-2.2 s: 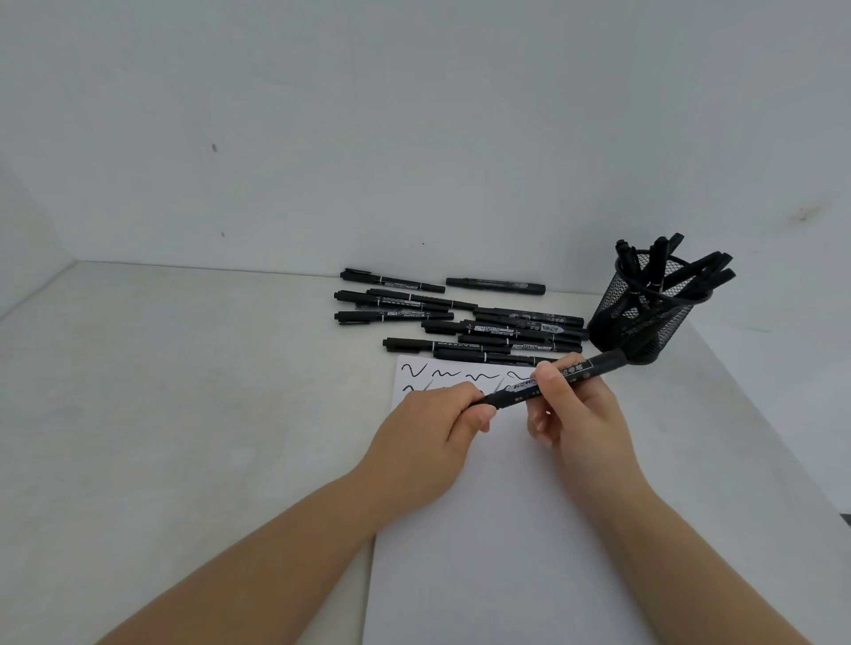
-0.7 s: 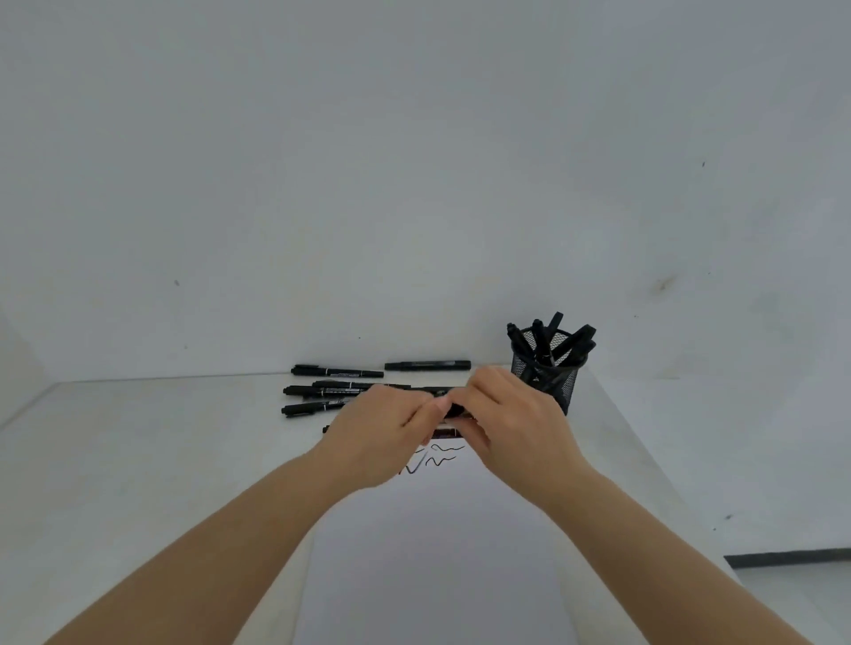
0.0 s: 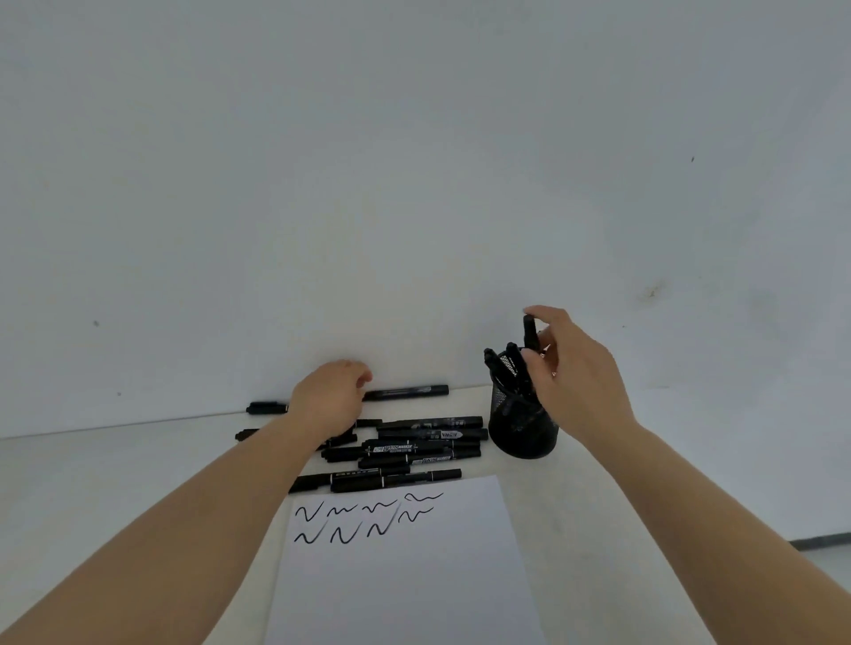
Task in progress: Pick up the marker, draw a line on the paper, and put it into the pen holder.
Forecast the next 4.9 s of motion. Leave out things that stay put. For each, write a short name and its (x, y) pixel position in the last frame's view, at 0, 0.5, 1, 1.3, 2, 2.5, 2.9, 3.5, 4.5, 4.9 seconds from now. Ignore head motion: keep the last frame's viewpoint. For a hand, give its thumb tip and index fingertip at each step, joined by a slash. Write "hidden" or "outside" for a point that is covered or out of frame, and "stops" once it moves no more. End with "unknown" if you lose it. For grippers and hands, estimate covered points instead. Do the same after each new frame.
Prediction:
thick black marker: (402, 392) (406, 397) (431, 418) (445, 533) (551, 495) (513, 461) (496, 455) (534, 460) (470, 522) (470, 523)
left hand: (356, 384)/(367, 376) (375, 391)/(374, 382) (389, 437)/(398, 432) (393, 538)/(385, 539) (318, 549)/(320, 594) (432, 545)/(434, 535) (432, 554)/(440, 531) (427, 552)/(429, 539) (424, 543)/(418, 554) (425, 544)/(410, 563)
right hand: (526, 348)/(522, 310) (511, 358)/(500, 337) (432, 424)/(428, 431) (409, 493)/(416, 532) (504, 480)/(506, 491) (485, 452)/(478, 462) (472, 463)/(469, 464) (499, 453)/(501, 452) (459, 496)/(471, 531) (454, 499)/(471, 532)

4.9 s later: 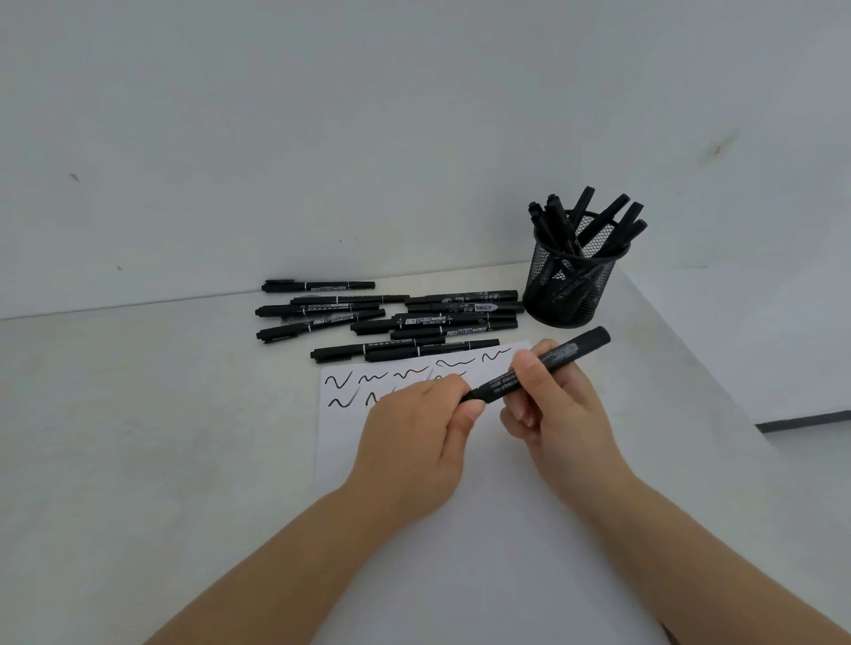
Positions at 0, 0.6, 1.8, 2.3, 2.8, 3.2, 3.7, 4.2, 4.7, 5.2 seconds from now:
thick black marker: (527, 372) (535, 366) (641, 167) (583, 234) hidden hidden hidden hidden hidden hidden
thick black marker: (461, 298) (461, 298) (461, 298) (461, 298) (456, 292) (502, 286) (539, 361) (555, 422) (617, 353) (548, 337)
left hand: (478, 393)/(458, 415) (480, 396)/(480, 447) (435, 282)/(438, 295) (415, 284)/(419, 283) (416, 285)/(408, 281) (443, 313)/(441, 314) (485, 385)/(455, 382) (486, 443)/(440, 463) (373, 391)/(385, 445) (443, 440)/(449, 429)
right hand: (507, 352)/(527, 382) (509, 346)/(519, 379) (645, 150)/(668, 130) (574, 229)/(567, 196) (598, 238)/(597, 198) (491, 322)/(484, 322) (504, 337)/(528, 373) (509, 393)/(530, 429) (563, 349)/(567, 350) (521, 339)/(519, 349)

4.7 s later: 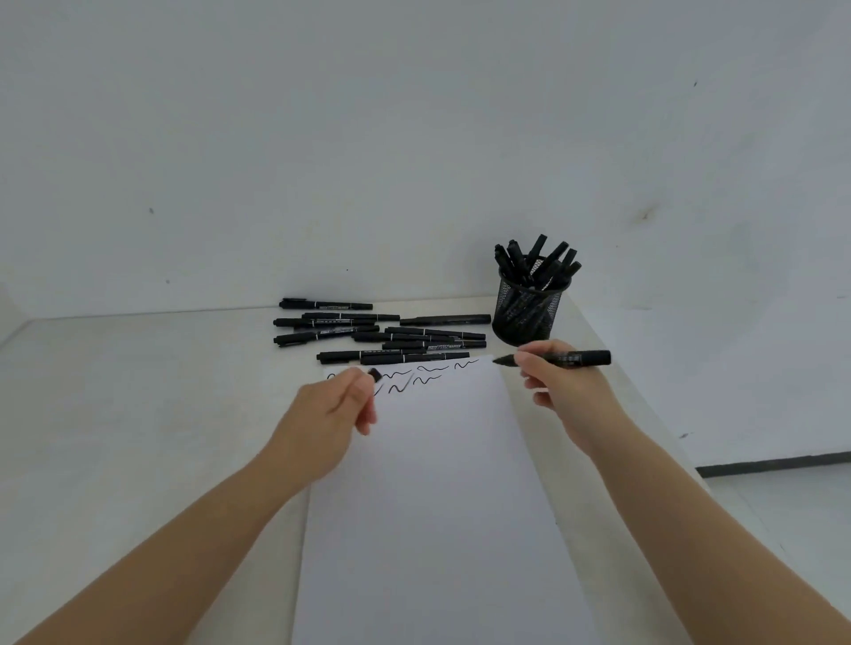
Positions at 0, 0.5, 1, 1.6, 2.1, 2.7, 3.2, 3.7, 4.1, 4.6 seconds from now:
thick black marker: (553, 359) (503, 347) (475, 349) (480, 349) (480, 357) (436, 378) (423, 378) (419, 381) (417, 381) (402, 380)
left hand: (367, 374)/(373, 416) (418, 417)/(424, 416) (416, 418)/(420, 420) (416, 415)/(421, 416) (408, 409)/(408, 416) (402, 401)/(398, 423) (389, 398)/(392, 408) (379, 396)/(379, 424) (371, 392)/(372, 430) (368, 379)/(359, 421)
right hand: (515, 356)/(517, 357) (485, 349)/(483, 357) (453, 358)/(454, 360) (463, 355)/(465, 359) (474, 348)/(458, 362) (432, 365)/(443, 385) (416, 364)/(416, 398) (408, 374)/(419, 396) (395, 377)/(416, 387) (413, 395)/(415, 385)

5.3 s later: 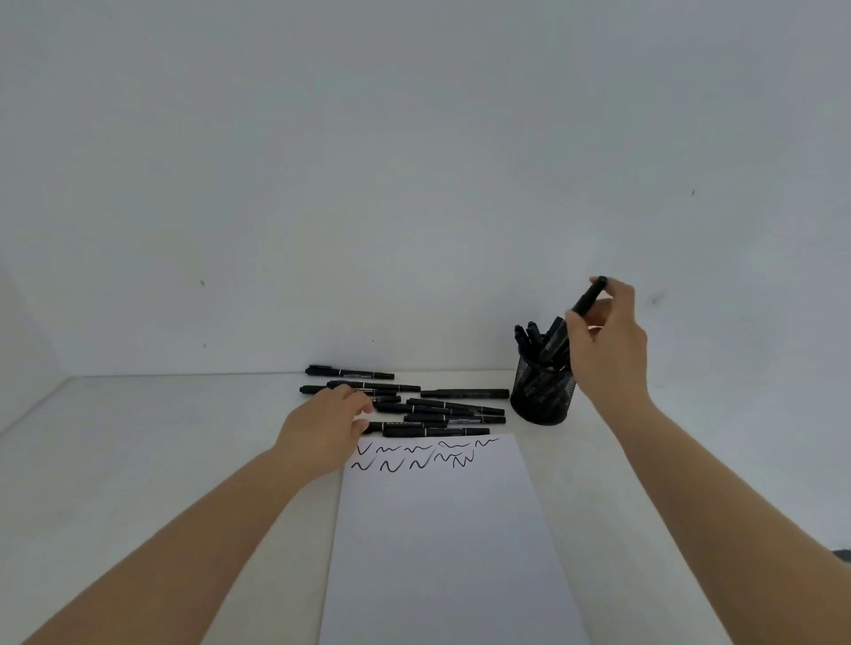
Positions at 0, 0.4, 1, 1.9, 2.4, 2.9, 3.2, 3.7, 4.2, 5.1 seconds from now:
thick black marker: (572, 317) (553, 335) hidden hidden hidden hidden hidden hidden hidden hidden
thin black twin-tip marker: (395, 427) (395, 427) (388, 391) (551, 438) (548, 436) (538, 421) (530, 422) (557, 416) (500, 441) (462, 462)
left hand: (362, 412)/(370, 403) (380, 416)/(378, 413) (359, 394)/(356, 393) (358, 465)/(362, 509) (374, 471)/(376, 515) (442, 478)/(428, 494) (444, 482)/(429, 497) (431, 472)/(427, 488) (434, 477)/(434, 490) (424, 476)/(423, 501)
right hand: (572, 310)/(589, 279) (556, 337)/(554, 304) (519, 376)/(508, 372) (540, 421)/(519, 442) (538, 421)/(519, 436) (518, 417)/(517, 426) (509, 419)/(507, 426) (530, 408)/(530, 413) (494, 430)/(483, 444) (448, 457)/(456, 465)

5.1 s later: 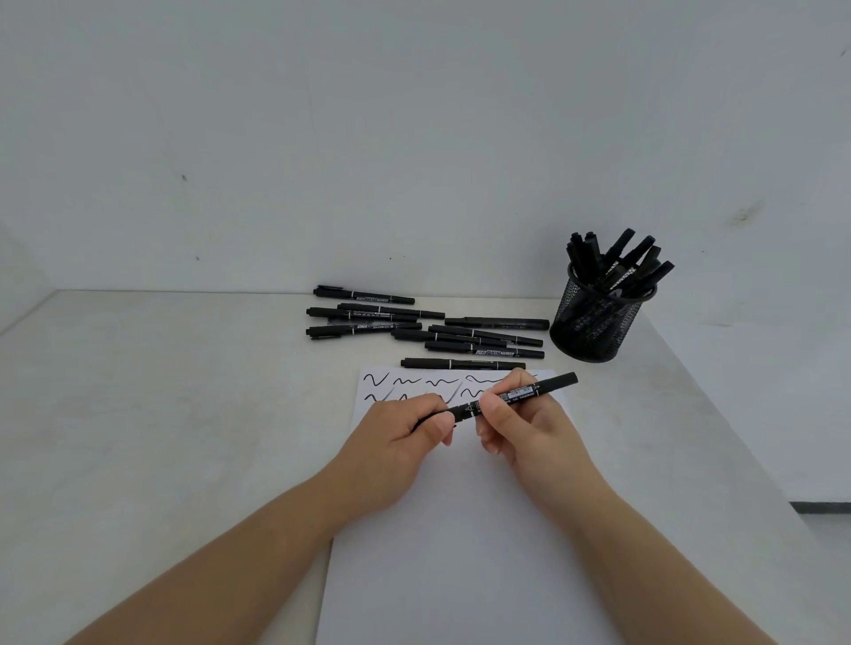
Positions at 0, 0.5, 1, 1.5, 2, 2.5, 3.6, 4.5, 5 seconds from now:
thin black twin-tip marker: (497, 400) (499, 392) (485, 388) (665, 245) (621, 241) (592, 264) hidden hidden hidden
thin black twin-tip marker: (463, 364) (463, 364) (463, 364) (463, 364) (463, 364) (458, 357) (443, 394) (452, 380) (430, 403)
left hand: (449, 415)/(447, 444) (449, 401)/(449, 439) (452, 388)/(442, 413) (458, 337)/(455, 333) (450, 348)/(447, 342) (432, 343)/(432, 340) (395, 412)/(392, 466) (349, 447)/(354, 449) (350, 449)/(361, 451)
right hand: (479, 394)/(488, 404) (472, 390)/(477, 405) (474, 414)/(471, 394) (659, 237)/(688, 199) (622, 232)/(637, 180) (592, 266)/(591, 238) (434, 371)/(417, 407) (428, 370)/(430, 384) (401, 392)/(407, 407)

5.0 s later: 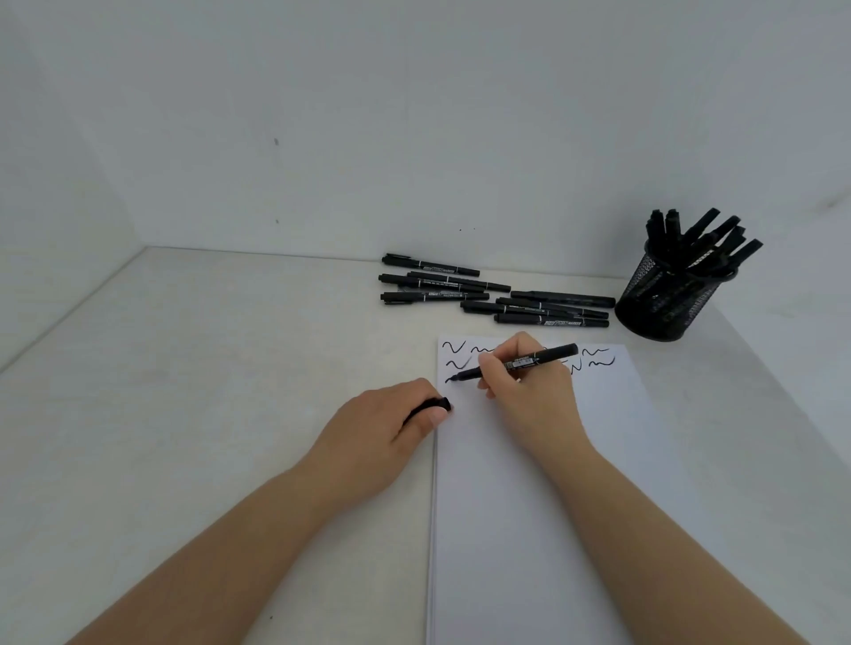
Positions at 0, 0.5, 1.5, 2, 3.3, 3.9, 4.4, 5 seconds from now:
thin black twin-tip marker: (513, 364) (540, 349) (482, 374) (486, 375) (774, 183) (702, 234) hidden hidden
thick black marker: (562, 298) (562, 298) (562, 298) (562, 298) (562, 298) (558, 286) (574, 267) (564, 396)
left hand: (442, 401)/(445, 405) (435, 397)/(434, 410) (428, 387)/(434, 422) (427, 386)/(433, 430) (535, 275)/(533, 278) (530, 273)/(523, 269) (511, 288)/(527, 293) (504, 404)/(473, 450)
right hand: (482, 354)/(489, 368) (505, 341)/(505, 343) (459, 371)/(466, 379) (453, 378)/(464, 382) (754, 183)/(807, 113) (684, 226)/(696, 202) (580, 282)/(567, 291) (524, 378)/(546, 400)

